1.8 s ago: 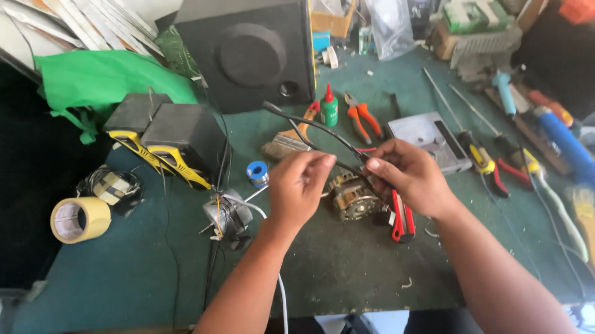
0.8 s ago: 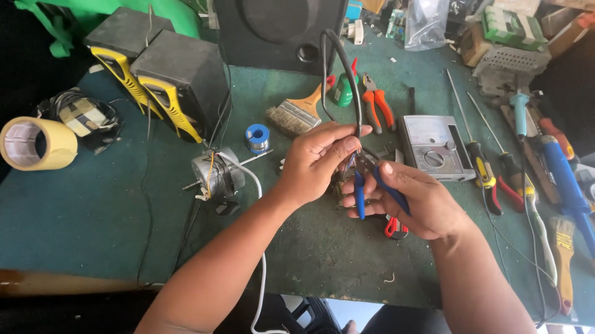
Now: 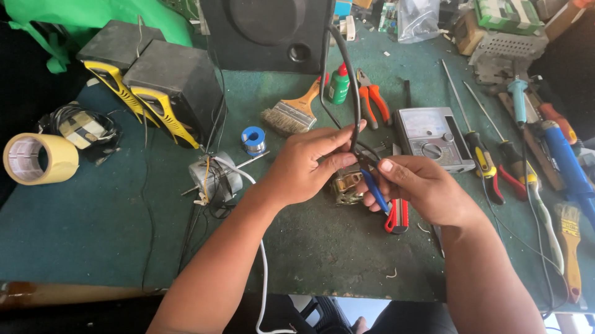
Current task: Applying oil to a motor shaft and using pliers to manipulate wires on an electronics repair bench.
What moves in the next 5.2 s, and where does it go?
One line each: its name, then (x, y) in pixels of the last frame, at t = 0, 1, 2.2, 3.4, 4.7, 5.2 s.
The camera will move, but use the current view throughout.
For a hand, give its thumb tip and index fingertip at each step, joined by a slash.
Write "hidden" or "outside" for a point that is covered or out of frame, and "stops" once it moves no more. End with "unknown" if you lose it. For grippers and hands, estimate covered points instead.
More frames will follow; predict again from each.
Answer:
black sleeved motor cable: (353, 88) (338, 87) (354, 93) (324, 107) stops
left hand: (353, 155)/(361, 122) (351, 149)/(357, 119) (355, 158)/(368, 128) (350, 146)/(359, 133) (347, 142)/(360, 136) (344, 138)/(356, 134)
right hand: (382, 161)/(381, 193) (368, 161)/(356, 186) (377, 163)/(363, 182) (367, 177)/(361, 188) (366, 174)/(367, 201) (365, 179)/(362, 192)

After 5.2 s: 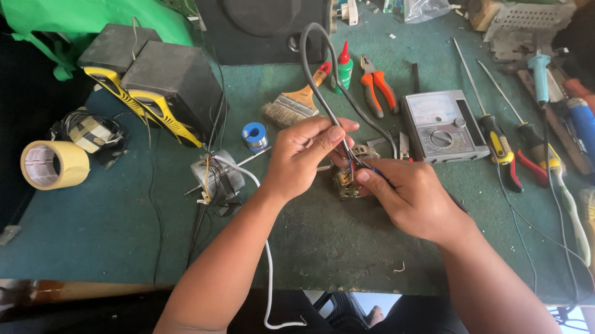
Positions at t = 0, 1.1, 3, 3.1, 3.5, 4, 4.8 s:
black sleeved motor cable: (319, 96) (311, 98) hidden hidden (284, 156) (326, 129) (327, 111)
blue-handled cutting pliers: (370, 170) (404, 148) hidden hidden (388, 165) (373, 172) (433, 121)
left hand: (339, 130)/(352, 125) (342, 132)/(356, 122) (344, 233)/(356, 225) (346, 216)/(360, 208) (350, 134)/(357, 118) (359, 135)/(351, 120) (371, 143)/(365, 143)
right hand: (363, 171)/(361, 184) (373, 167)/(376, 154) unknown

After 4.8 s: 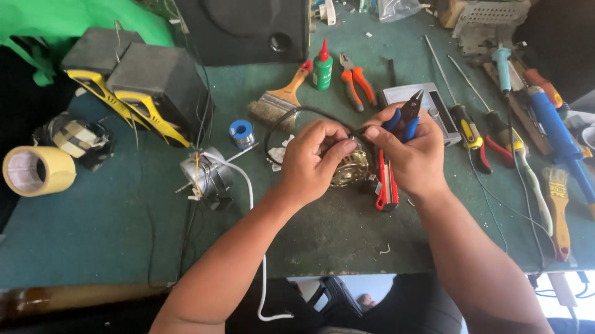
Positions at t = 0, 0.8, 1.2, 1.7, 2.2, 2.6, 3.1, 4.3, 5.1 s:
black sleeved motor cable: (307, 110) (316, 112) (285, 119) (274, 128) (276, 123) (277, 121) (276, 125) (294, 103) (301, 102)
blue-handled cutting pliers: (406, 116) (394, 127) (392, 124) (365, 137) (363, 136) (365, 133) (367, 133) (374, 146) (372, 159)
left hand: (350, 139)/(344, 139) (356, 150)/(355, 151) (333, 125)/(332, 124) (330, 125)/(327, 123) (333, 126)/(328, 124) (333, 126)/(328, 123) (339, 128)/(333, 125) (336, 129)/(334, 126) (338, 135)/(334, 120)
right hand: (370, 129)/(382, 118) (380, 140)/(378, 126) (383, 132)/(380, 109) (356, 140)/(358, 110) (353, 141)/(369, 135) (356, 138)/(365, 137) (353, 138)/(362, 136) (367, 148)/(372, 143) (376, 136)/(358, 167)

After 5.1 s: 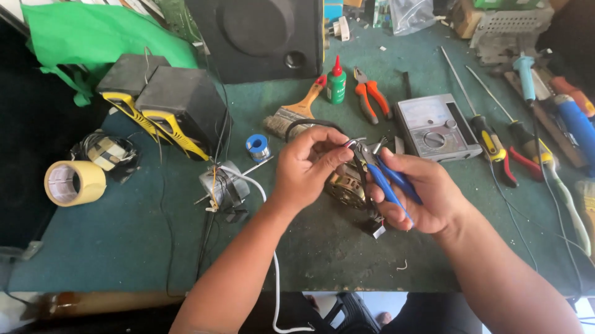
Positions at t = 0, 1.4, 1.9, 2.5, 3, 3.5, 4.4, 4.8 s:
black sleeved motor cable: (311, 122) (334, 107) (312, 126) (314, 124) (309, 125) (309, 119) (318, 115) (330, 120)
blue-handled cutting pliers: (383, 176) (381, 156) (388, 155) (384, 158) (378, 158) (375, 158) (373, 160) (375, 164)
left hand: (348, 153)/(344, 138) (352, 147)/(341, 153) (348, 151)/(347, 158) (354, 151)/(350, 153) (356, 152)/(348, 152) (356, 154)/(353, 153) (343, 146)/(346, 142) (345, 148)/(348, 145)
right hand: (387, 153)/(369, 185) (370, 158)/(388, 140) (381, 156)/(387, 145) (374, 157)/(373, 134) (368, 162)/(365, 135) (369, 162)/(366, 138) (372, 164)/(364, 149) (376, 170)/(364, 150)

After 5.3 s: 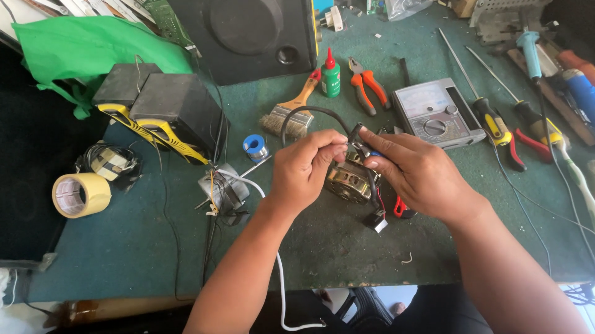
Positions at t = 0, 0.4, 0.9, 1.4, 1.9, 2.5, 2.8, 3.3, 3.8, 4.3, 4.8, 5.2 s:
black sleeved motor cable: (314, 109) (315, 107) (326, 111) (330, 121) (333, 124) (335, 122) (332, 111) (329, 110) (331, 110) (331, 109) (331, 112) (324, 112)
blue-handled cutting pliers: (370, 152) (374, 156) (374, 154) (378, 155) (381, 154) (383, 156) (383, 164) (384, 166) (388, 165) (388, 165) (399, 149) (401, 175)
left hand: (340, 145)/(345, 140) (349, 149)/(348, 140) (346, 142)/(343, 137) (345, 145)/(352, 133) (344, 145)/(342, 139) (349, 148)/(348, 143) (351, 155)/(345, 146) (349, 162)/(355, 163) (350, 161)/(351, 164) (349, 161)/(352, 163) (354, 157)/(346, 136) (360, 150)/(359, 138)
right hand: (365, 161)/(360, 132) (370, 163)/(365, 145) (375, 156)/(366, 163) (374, 156)/(367, 155) (368, 162)/(377, 136) (367, 165)/(371, 143) (373, 171)/(373, 172) (374, 176)/(374, 178) (369, 175)/(372, 155) (368, 171)/(372, 158) (382, 156)/(386, 140) (373, 173)/(383, 153)

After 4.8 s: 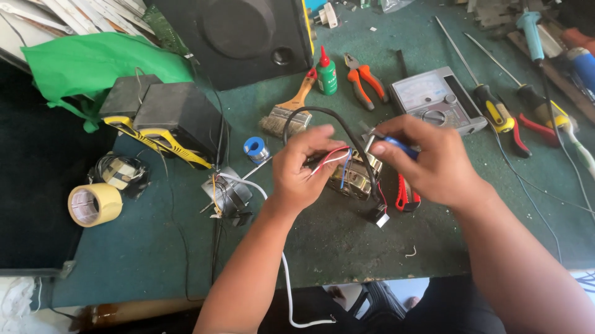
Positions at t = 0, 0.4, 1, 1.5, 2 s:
black sleeved motor cable: (318, 109) (312, 110) (304, 115) (302, 130) (267, 148)
blue-handled cutting pliers: (390, 142) (392, 168) (405, 157) (399, 146) (394, 119)
left hand: (345, 153)/(335, 132) (350, 145)/(347, 133) (338, 143)/(343, 135) (351, 152)/(354, 147) (314, 134)/(317, 134)
right hand: (374, 150)/(377, 133) (365, 168)/(372, 147) (372, 165)/(384, 143) (367, 151)/(380, 134) (408, 105)/(382, 105)

